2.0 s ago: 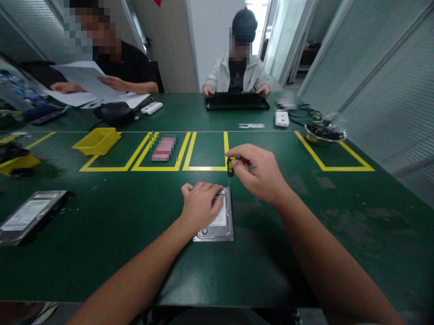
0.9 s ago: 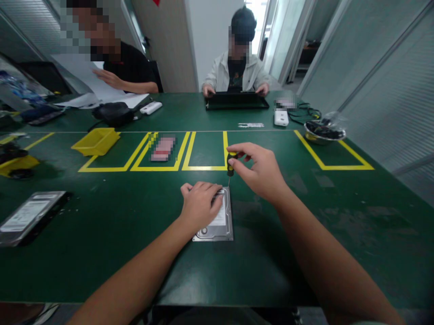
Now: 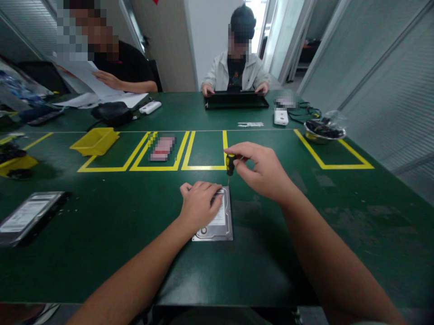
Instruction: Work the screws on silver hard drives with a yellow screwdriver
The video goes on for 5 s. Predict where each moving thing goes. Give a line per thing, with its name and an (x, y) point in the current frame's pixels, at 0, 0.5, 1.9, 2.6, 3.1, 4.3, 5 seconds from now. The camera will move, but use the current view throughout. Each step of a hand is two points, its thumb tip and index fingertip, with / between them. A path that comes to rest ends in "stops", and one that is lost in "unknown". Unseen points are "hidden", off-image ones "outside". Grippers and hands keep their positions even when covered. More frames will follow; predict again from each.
right hand: (237, 161)/(223, 155) (225, 163)/(231, 156) (224, 160)/(229, 157) (222, 163)/(231, 158) (233, 162)/(226, 155) stops

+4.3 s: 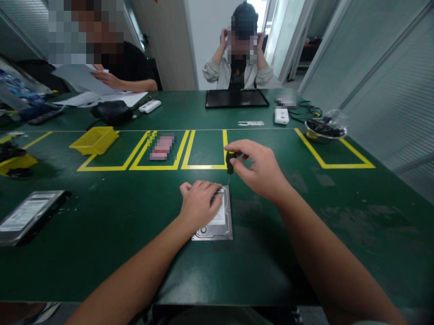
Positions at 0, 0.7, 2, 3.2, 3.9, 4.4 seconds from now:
right hand: (235, 159)/(225, 153) (232, 161)/(225, 156) (229, 162)/(224, 152) (229, 160)/(233, 156) (223, 161)/(238, 158) (230, 163)/(227, 155)

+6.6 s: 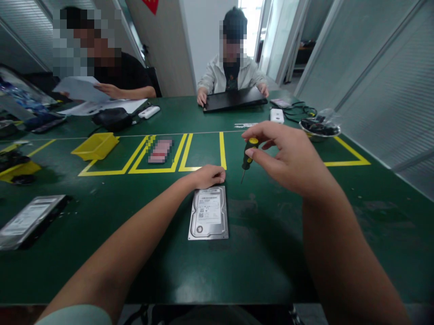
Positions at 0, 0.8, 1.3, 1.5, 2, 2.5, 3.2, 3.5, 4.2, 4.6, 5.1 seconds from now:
right hand: (253, 151)/(242, 140) (249, 158)/(235, 149) (248, 158)/(236, 149) (248, 158)/(235, 150) (247, 158)/(234, 150) (247, 159)/(235, 151) (249, 158)/(237, 150) stops

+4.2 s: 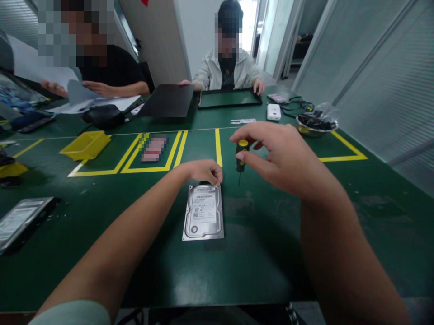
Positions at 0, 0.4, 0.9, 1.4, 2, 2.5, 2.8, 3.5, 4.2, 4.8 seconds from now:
yellow and black screwdriver: (241, 162) (242, 162) (242, 163) (233, 162) (219, 164) stops
right hand: (243, 154)/(230, 145) (244, 153)/(231, 145) (244, 155)/(230, 146) (233, 154)/(225, 146) (218, 157)/(215, 151) stops

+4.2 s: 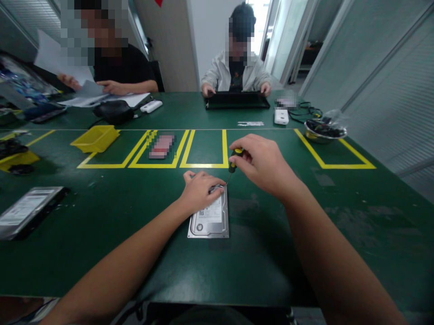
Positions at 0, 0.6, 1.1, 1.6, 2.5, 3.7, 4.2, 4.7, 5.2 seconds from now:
yellow and black screwdriver: (233, 163) (232, 164) (233, 164) (233, 164) (231, 163) (226, 165) (224, 163) stops
right hand: (233, 158)/(231, 152) (233, 158)/(230, 152) (234, 158)/(231, 152) (234, 157)/(231, 151) (235, 160)/(226, 154) (232, 158)/(220, 153) (226, 154)/(218, 152) (226, 154)/(220, 153) (236, 154)/(219, 153)

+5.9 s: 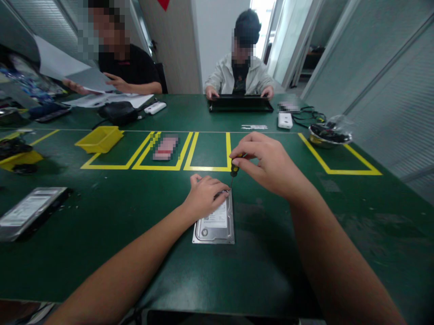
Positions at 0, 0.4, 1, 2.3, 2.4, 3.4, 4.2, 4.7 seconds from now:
right hand: (238, 160)/(230, 161) (238, 160)/(230, 158) (235, 159)/(232, 155) (243, 162)/(229, 157) (242, 162)/(230, 158) (244, 160)/(231, 155) (232, 161)/(242, 159) (230, 157)/(244, 157)

